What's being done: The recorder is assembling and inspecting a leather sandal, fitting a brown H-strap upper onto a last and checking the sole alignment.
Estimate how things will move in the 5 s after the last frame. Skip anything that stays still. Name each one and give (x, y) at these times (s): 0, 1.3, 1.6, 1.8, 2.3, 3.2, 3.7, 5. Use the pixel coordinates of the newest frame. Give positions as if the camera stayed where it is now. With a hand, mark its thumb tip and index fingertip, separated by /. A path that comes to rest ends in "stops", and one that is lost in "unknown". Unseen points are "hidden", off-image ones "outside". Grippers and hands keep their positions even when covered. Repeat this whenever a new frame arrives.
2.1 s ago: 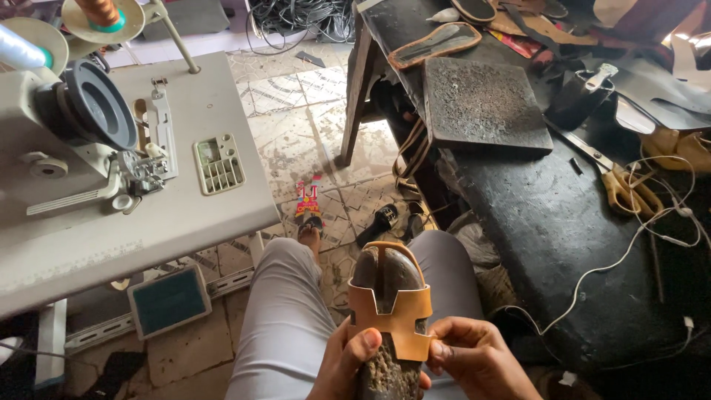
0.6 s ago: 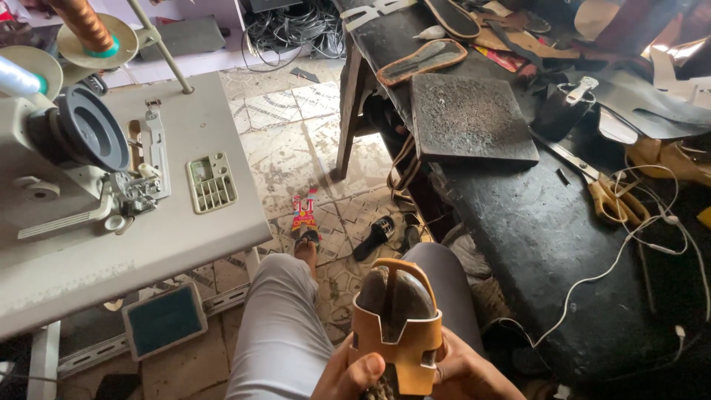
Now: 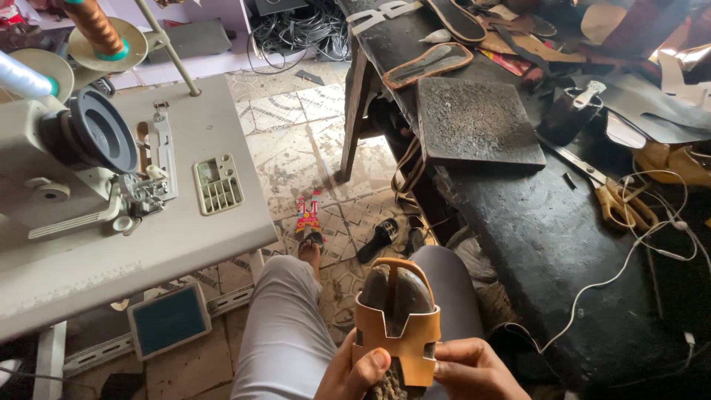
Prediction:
brown leather H-strap sandal: (398, 348) (411, 336) stops
worn dark shoe last: (393, 367) (407, 361) (402, 363) (404, 365) (400, 363) (405, 352) (404, 347) (406, 338)
left hand: (378, 353)/(390, 321) (370, 352)/(380, 333) (381, 350)/(384, 348) (379, 351)/(383, 349) (373, 345)/(386, 346) (382, 287)/(404, 293) (398, 287)/(408, 292) (388, 312)/(385, 297)
right hand: (435, 364)/(416, 357) (447, 356)/(422, 339) (441, 354)/(424, 346) (434, 352)/(410, 345) (433, 350)/(404, 341) (443, 321)/(446, 305) (430, 312)/(423, 305) (435, 315)/(417, 299)

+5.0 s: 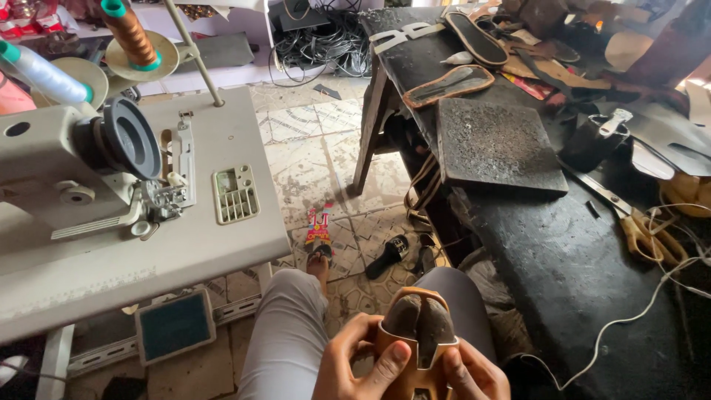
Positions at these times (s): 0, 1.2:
worn dark shoe last: (420, 372) (413, 385)

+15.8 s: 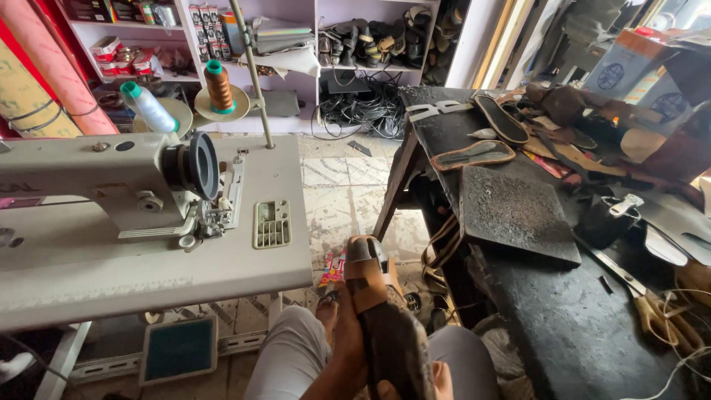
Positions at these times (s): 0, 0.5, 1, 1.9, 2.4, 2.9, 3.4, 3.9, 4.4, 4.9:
brown leather H-strap sandal: (369, 287) (354, 268) (343, 265) (386, 304) (428, 338) (431, 347) (428, 349) (393, 314) (402, 306) (407, 304)
left hand: (340, 282)/(386, 289) (315, 265)/(380, 274) (298, 227)/(363, 223) (345, 247)/(416, 258) (391, 285)/(430, 298) (419, 294)/(436, 294) (416, 294)/(434, 298) (340, 257)/(402, 265) (306, 245)/(351, 235) (384, 297)/(365, 249)

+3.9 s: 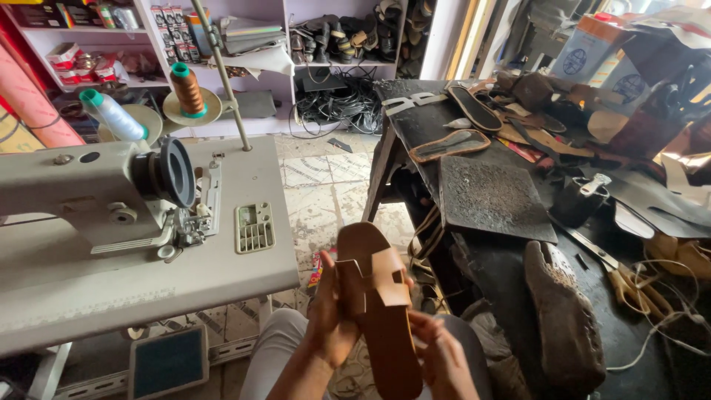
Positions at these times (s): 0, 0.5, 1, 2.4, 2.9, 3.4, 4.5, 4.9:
brown leather H-strap sandal: (379, 306) (388, 297) (393, 295) (405, 295) (392, 301) (397, 298) (404, 302) (395, 303)
left hand: (322, 253)/(384, 256) (289, 243)/(334, 231) (367, 288)/(346, 243) (368, 293)/(371, 282) (364, 257)/(376, 253) (348, 248)/(350, 228) (370, 283)/(366, 284) (360, 280)/(352, 282)
right hand: (444, 321)/(412, 309) (393, 343)/(388, 320) (397, 340)/(388, 321) (403, 336)/(398, 316) (394, 347)/(389, 319) (398, 345)/(396, 322) (411, 343)/(452, 320) (400, 348)/(437, 323)

